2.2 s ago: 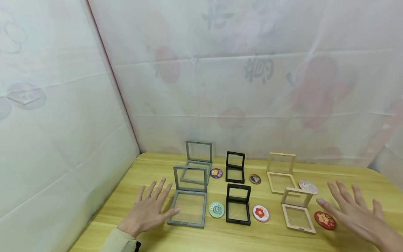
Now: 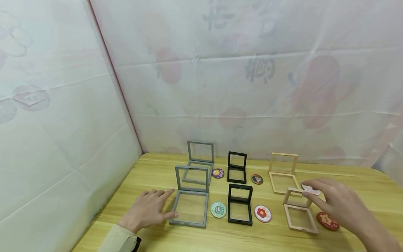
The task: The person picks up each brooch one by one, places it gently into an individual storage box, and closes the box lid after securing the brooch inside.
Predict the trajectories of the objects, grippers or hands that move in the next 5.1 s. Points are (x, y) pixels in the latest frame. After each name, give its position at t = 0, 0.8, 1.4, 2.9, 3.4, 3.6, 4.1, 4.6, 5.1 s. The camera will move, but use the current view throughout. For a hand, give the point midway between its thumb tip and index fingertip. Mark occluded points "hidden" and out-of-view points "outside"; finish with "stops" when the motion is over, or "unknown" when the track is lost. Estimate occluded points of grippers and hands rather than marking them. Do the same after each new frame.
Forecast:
left hand: (178, 205) (179, 209) (180, 208) (180, 213) (178, 216) stops
right hand: (306, 193) (273, 199) (256, 202) (223, 211) (222, 214) stops

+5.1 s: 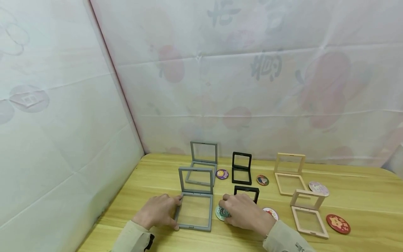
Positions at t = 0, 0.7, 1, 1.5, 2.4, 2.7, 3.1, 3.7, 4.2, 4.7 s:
mint green round brooch: (223, 213) (222, 212) (220, 212) (217, 210) (210, 208) (208, 207) (204, 209) (202, 208) (199, 208) (197, 207)
right hand: (226, 219) (225, 218) (224, 217) (220, 215) (213, 213) (210, 213) (206, 215) (203, 213) (201, 215) (199, 212)

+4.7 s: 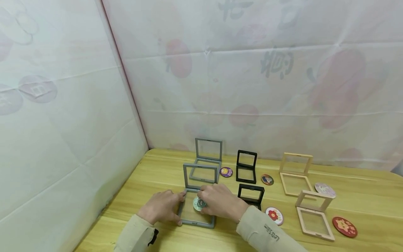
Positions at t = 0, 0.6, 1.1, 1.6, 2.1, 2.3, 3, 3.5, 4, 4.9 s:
left hand: (184, 216) (185, 216) (185, 215) (185, 215) (185, 215) (185, 214) (182, 195) (182, 187) (182, 181) (185, 176)
right hand: (203, 209) (202, 209) (202, 209) (200, 210) (200, 211) (201, 206) (211, 196) (216, 191) (220, 187) (222, 179)

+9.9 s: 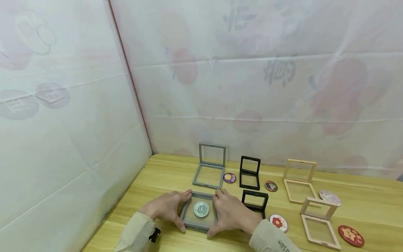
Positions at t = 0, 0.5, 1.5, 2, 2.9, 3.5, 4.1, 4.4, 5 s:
left hand: (190, 216) (190, 217) (189, 217) (189, 218) (200, 209) (202, 207) (203, 208) (205, 207) (208, 208)
right hand: (212, 219) (212, 219) (212, 224) (212, 224) (212, 210) (221, 214) (232, 220) (238, 222) (246, 223)

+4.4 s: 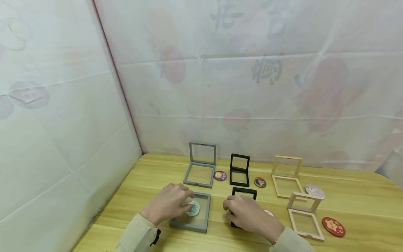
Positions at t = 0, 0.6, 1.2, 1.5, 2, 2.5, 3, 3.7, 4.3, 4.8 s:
left hand: (195, 206) (198, 207) (203, 207) (207, 208) (217, 213) (228, 218) (233, 224) (233, 227) stops
right hand: (228, 219) (236, 220) (248, 218) (256, 218) (267, 216) (270, 217) (268, 219) (267, 224) (268, 224) (265, 221)

